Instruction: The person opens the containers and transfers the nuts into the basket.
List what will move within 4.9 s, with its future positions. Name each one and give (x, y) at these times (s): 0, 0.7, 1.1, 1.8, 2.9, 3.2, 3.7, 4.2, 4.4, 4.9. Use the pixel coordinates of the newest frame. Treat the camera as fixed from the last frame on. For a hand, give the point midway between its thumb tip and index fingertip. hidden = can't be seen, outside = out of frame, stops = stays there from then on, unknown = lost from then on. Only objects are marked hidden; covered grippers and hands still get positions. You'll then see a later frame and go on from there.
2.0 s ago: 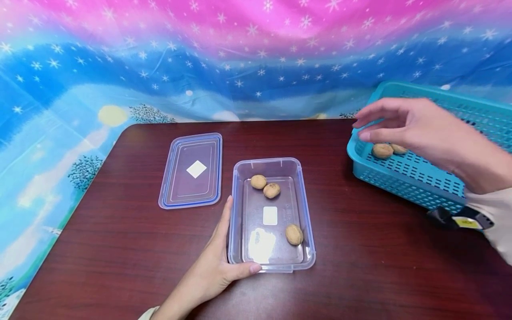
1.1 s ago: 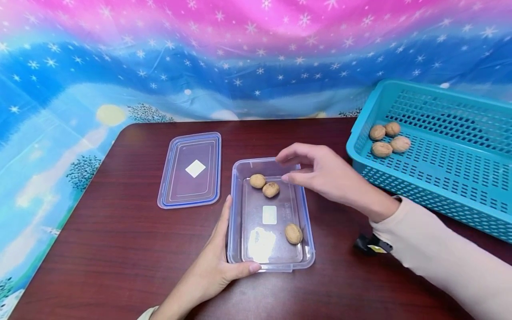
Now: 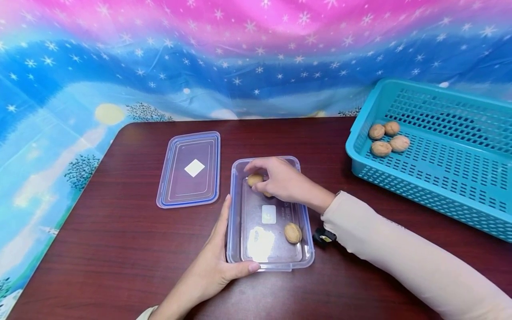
tan walnut: (255, 180) (247, 186) (246, 187) (245, 185) (244, 182) (245, 181) (251, 175) (281, 149) (303, 136) (368, 109)
right hand: (252, 180) (252, 185) (249, 189) (245, 189) (242, 185) (243, 183) (249, 178) (279, 149) (301, 135) (369, 108)

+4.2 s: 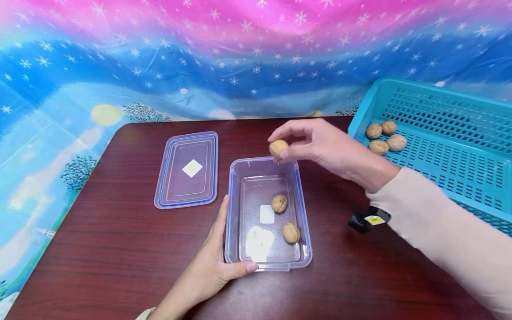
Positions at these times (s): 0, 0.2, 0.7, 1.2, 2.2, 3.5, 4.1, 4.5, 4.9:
tan walnut: (278, 149) (300, 136) (364, 108) (412, 109) (413, 137) (413, 141) stops
right hand: (276, 149) (298, 135) (365, 108) (411, 106) (420, 129) (436, 104) (410, 107) (367, 130) (317, 161)

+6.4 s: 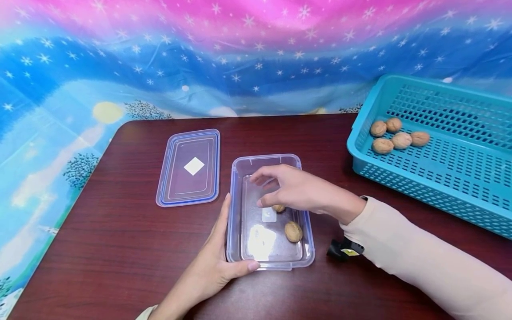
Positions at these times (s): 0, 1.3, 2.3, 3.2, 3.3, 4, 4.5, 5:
tan walnut: (278, 206) (252, 203) (255, 196) (269, 190) (274, 185) (365, 132) (426, 110) (452, 118)
right hand: (255, 194) (250, 208) (255, 199) (269, 190) (275, 185) (364, 129) (426, 108) (443, 115)

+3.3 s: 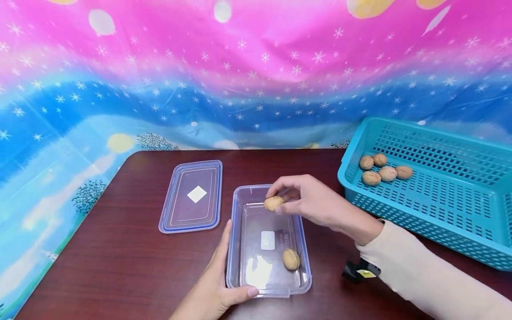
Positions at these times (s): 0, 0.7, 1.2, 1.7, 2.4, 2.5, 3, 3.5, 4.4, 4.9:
tan walnut: (274, 204) (348, 158) (400, 142) (425, 150) (424, 170) (424, 171) (424, 173) stops
right hand: (274, 207) (350, 157) (403, 142) (420, 148) (427, 170) (429, 171) (431, 173) (438, 157) (366, 159) (314, 204)

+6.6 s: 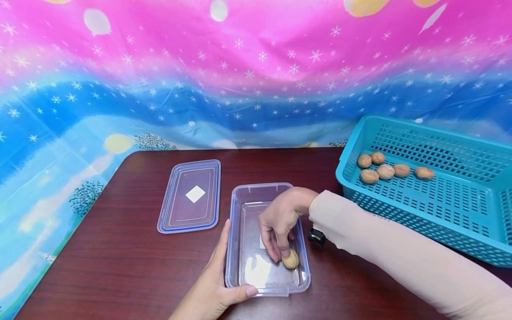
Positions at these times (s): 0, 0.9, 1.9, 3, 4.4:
tan walnut: (290, 259) (290, 257) (285, 252) (369, 174) (405, 182)
right hand: (285, 263) (291, 261) (287, 257) (368, 171) (405, 176)

